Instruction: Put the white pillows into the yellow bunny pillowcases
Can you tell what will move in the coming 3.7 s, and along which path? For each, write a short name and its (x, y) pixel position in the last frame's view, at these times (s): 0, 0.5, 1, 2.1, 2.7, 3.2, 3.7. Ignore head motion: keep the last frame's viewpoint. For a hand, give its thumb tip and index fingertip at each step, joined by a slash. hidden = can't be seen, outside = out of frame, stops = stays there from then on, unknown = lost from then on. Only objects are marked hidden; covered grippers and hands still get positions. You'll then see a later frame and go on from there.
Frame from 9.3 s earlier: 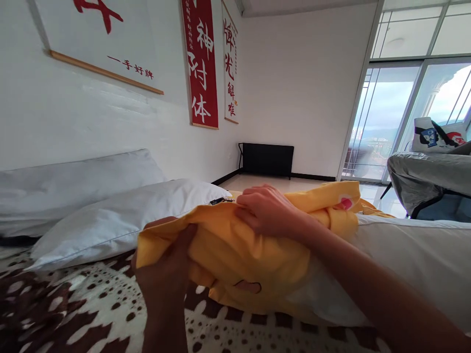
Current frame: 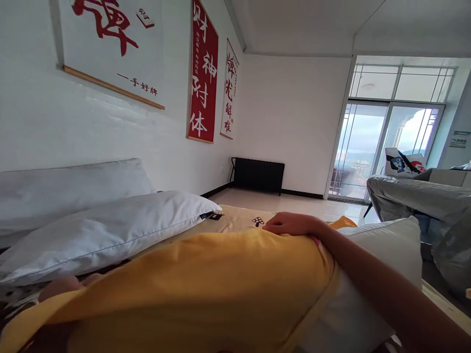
yellow bunny pillowcase: (202, 289) (215, 270) (196, 254) (225, 254) (229, 243) (234, 239) (235, 236)
white pillow: (361, 284) (357, 293) (351, 287) (370, 299) (357, 292) (356, 289) (354, 291)
right hand: (262, 232)/(272, 242) (318, 229)/(316, 227) (336, 214)/(337, 216) (361, 233)/(358, 227) (352, 232)/(344, 225) (338, 240)/(337, 234) (349, 234)/(345, 225)

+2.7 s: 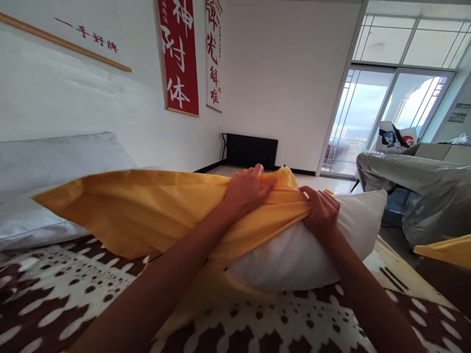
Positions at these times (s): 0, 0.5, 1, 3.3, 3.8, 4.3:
yellow bunny pillowcase: (173, 211) (181, 207) (182, 205) (244, 218) (241, 212) (266, 202)
white pillow: (298, 250) (292, 239) (300, 247) hidden (278, 301) (265, 251)
left hand: (274, 178)/(263, 176) (259, 182)/(262, 183) (261, 186)/(257, 183) unknown
right hand: (303, 200)/(297, 194) (290, 208)/(290, 202) (305, 202)/(301, 195) (292, 216)/(291, 209) (314, 228)/(311, 234) unknown

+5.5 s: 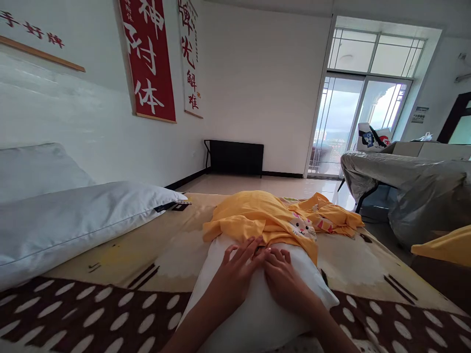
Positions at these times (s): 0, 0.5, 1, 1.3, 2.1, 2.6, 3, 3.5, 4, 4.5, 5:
yellow bunny pillowcase: (258, 218) (258, 217) (254, 220) (253, 221) (256, 230) (257, 232) (254, 238) (258, 239) (262, 243) (259, 243) (255, 239)
left hand: (242, 270)/(268, 252) (239, 252)/(245, 254) (241, 260)/(244, 268) (229, 258)/(230, 261) (241, 258)/(244, 249) (215, 251)/(217, 260) (218, 258)/(214, 266) (237, 254)/(228, 265) (242, 274)/(227, 281) (210, 302)/(222, 287) (200, 264)/(209, 265)
right hand: (268, 271)/(252, 265) (270, 270)/(254, 258) (305, 237)/(300, 233) (313, 236)/(307, 238) (287, 264)/(273, 256) (276, 271)/(264, 276) (292, 263)/(286, 258) (308, 271)/(318, 278) (325, 299)/(334, 307) (296, 338)/(284, 328) unknown

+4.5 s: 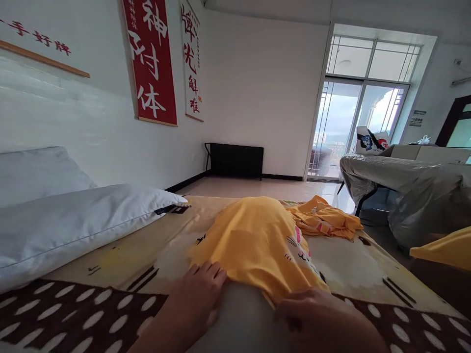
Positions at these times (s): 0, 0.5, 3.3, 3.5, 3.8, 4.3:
yellow bunny pillowcase: (258, 245) (254, 241) (249, 258) (245, 254) (246, 252) (249, 238)
left hand: (210, 303)/(221, 289) (200, 266)/(208, 266) unknown

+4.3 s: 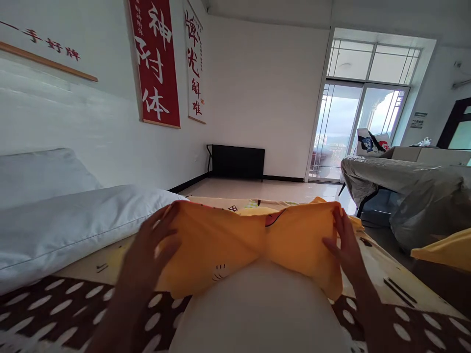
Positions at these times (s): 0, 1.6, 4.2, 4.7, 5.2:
yellow bunny pillowcase: (254, 235) (259, 234) (257, 217) stops
white pillow: (258, 309) (258, 309) (240, 279) (250, 281) (259, 299)
left hand: (179, 232)/(175, 207) (208, 260)/(205, 261) unknown
right hand: (323, 235)/(340, 209) (312, 244)/(318, 260) (343, 249)/(343, 243) (336, 244)/(333, 242) (315, 276)/(311, 285)

